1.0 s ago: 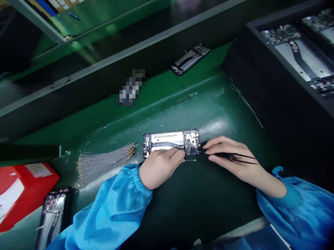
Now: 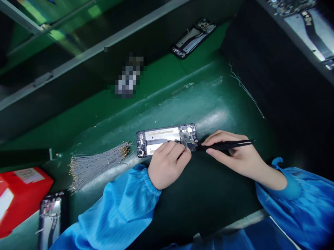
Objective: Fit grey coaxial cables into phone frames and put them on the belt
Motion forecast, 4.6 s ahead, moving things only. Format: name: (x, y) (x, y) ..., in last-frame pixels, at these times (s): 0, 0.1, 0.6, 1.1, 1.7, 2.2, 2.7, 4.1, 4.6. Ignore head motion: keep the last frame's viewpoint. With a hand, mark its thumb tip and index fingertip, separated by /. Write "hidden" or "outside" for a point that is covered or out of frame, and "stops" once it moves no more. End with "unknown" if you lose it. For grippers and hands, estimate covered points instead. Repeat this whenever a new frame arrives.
black tweezers: (225, 145) (225, 145) (225, 146) (224, 147) (217, 141) (200, 137) (200, 137) (193, 131) (190, 131)
open black phone frame: (166, 140) (166, 141) (165, 141) (165, 141) (166, 145) (165, 145) (165, 146) (162, 145) (162, 146)
left hand: (187, 152)/(188, 152) (186, 152)/(188, 152) (186, 152)/(187, 153) (186, 152)/(188, 153) (186, 149)/(186, 149) (186, 147)/(189, 144) (187, 158)/(191, 153) (175, 157)/(184, 153) (170, 155)/(182, 152)
right hand: (208, 151)/(205, 147) (208, 151)/(205, 148) (208, 151)/(205, 148) (208, 152)/(205, 149) (206, 145)/(197, 141) (196, 146)/(190, 140) (198, 145)/(190, 139) (191, 146)/(187, 134) (188, 145)/(184, 134)

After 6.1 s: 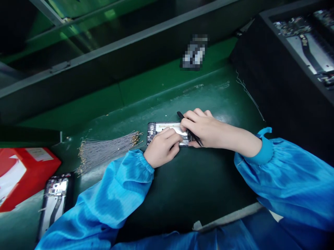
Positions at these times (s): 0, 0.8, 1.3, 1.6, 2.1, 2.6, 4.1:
black tweezers: (190, 130) (188, 128) (179, 93) (188, 83) (203, 66) (182, 145) (175, 130)
open black phone frame: (174, 135) (176, 134) (160, 95) (211, 57) stops
open black phone frame: (194, 53) (194, 53) (194, 53) (212, 39) (208, 53) (181, 131) (164, 127)
left hand: (178, 142)/(182, 144) (177, 148)/(183, 150) (175, 143)/(180, 143) (175, 142)/(180, 142) (157, 135)/(158, 132) (141, 144)/(142, 144) (157, 142)/(157, 145)
right hand: (190, 140)/(186, 132) (190, 140)/(186, 130) (176, 104)/(176, 92) (191, 63)/(197, 50) (198, 73)/(202, 62) (179, 149)/(177, 145) (170, 135)/(165, 133)

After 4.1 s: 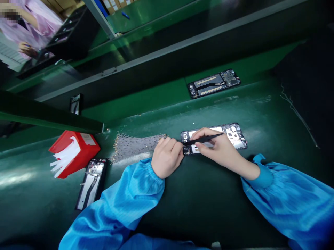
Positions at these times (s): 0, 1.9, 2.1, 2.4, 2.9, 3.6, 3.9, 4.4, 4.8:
black tweezers: (204, 139) hidden (253, 149) (263, 148) (257, 157) (258, 159) (257, 167) (261, 151) (235, 144)
open black phone frame: (214, 140) (195, 141) (199, 141) (205, 141) (204, 140) (204, 139) (204, 140) (206, 142) (207, 144)
left hand: (181, 147)/(180, 150) (198, 162)/(195, 162) (204, 159)/(199, 159) (205, 162)/(202, 162) (207, 157)/(206, 158) (206, 156)/(205, 158) (207, 157)/(205, 158) (213, 155)/(209, 156) (216, 151)/(213, 153)

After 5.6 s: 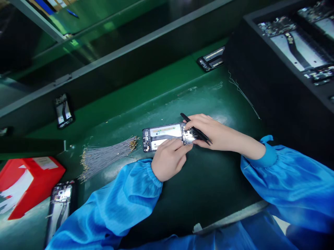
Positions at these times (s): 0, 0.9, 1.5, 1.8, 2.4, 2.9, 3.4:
black tweezers: (196, 130) (192, 128) (191, 128) (189, 127) (188, 127) (185, 129) (185, 130)
left hand: (186, 150)/(192, 147) (176, 148)/(185, 145) (177, 149)/(185, 146) (177, 149)/(185, 146) (172, 150)/(181, 150) (172, 146)/(178, 147) (172, 144)/(176, 145)
right hand: (196, 139)/(186, 131) (192, 140)/(185, 131) (193, 141)/(184, 130) (189, 140)/(183, 130) (186, 141)/(182, 129) (187, 140)/(180, 132) (183, 140)/(180, 132)

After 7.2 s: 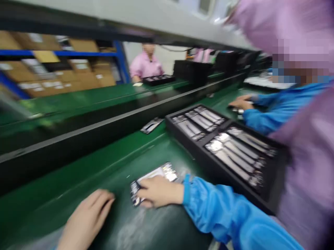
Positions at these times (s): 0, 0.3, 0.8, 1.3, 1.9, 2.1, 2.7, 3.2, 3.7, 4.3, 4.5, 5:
black tweezers: hidden (146, 180) (145, 180) (146, 181) (147, 185) (144, 180) (145, 180) (145, 180) (145, 179) (145, 186) (143, 190) (175, 165)
open black phone frame: (154, 183) (146, 182) (146, 179) (149, 178) (149, 179) (150, 179) (153, 179) (152, 178) (152, 178) (152, 178) (153, 178) (147, 180)
thin grey coaxial cable: hidden (101, 207) (114, 201) (126, 196) hidden hidden hidden hidden hidden hidden (101, 203) (111, 200)
left hand: (115, 202)/(115, 201) (100, 198)/(102, 197) (102, 202)/(102, 204) (123, 196)/(126, 196) (129, 196)/(130, 199) (130, 196)/(130, 200) (131, 196)/(129, 203) (132, 197)/(130, 205) (131, 196)/(129, 203) (132, 197)/(129, 204) (132, 197)/(129, 204) (139, 209)/(140, 209)
right hand: (140, 207)/(138, 197) (143, 186)/(138, 186) (138, 186)/(133, 186) (139, 187)/(136, 188) (138, 189)/(139, 194) (138, 185)/(140, 191) (138, 184)/(138, 189) (137, 185)/(138, 190) (138, 185)/(138, 190) (137, 189)/(138, 194) (135, 193)/(137, 198) (170, 166)/(173, 169)

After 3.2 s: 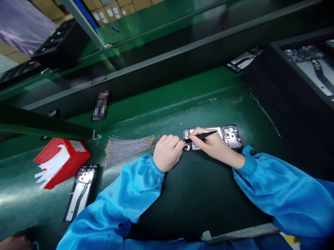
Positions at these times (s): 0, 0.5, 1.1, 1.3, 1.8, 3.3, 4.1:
black tweezers: (201, 136) (202, 135) (200, 142) (197, 145) (245, 134) (240, 165) (219, 144)
open black phone frame: (212, 138) (212, 138) (212, 138) (212, 138) (207, 138) (191, 140) (191, 141)
thin grey coaxial cable: hidden hidden hidden (157, 137) (165, 138) (163, 137) (162, 137)
left hand: (183, 144)/(179, 149) (182, 143)/(178, 147) (183, 144)/(179, 148) (183, 144)/(178, 148) (189, 157)/(188, 157) (203, 156)/(202, 156) (201, 152)/(208, 151)
right hand: (191, 137)/(191, 142) (192, 137)/(191, 141) (191, 141)/(191, 145) (189, 144)/(190, 148) (237, 133)/(238, 138) (224, 162)/(220, 162) (215, 151)/(208, 143)

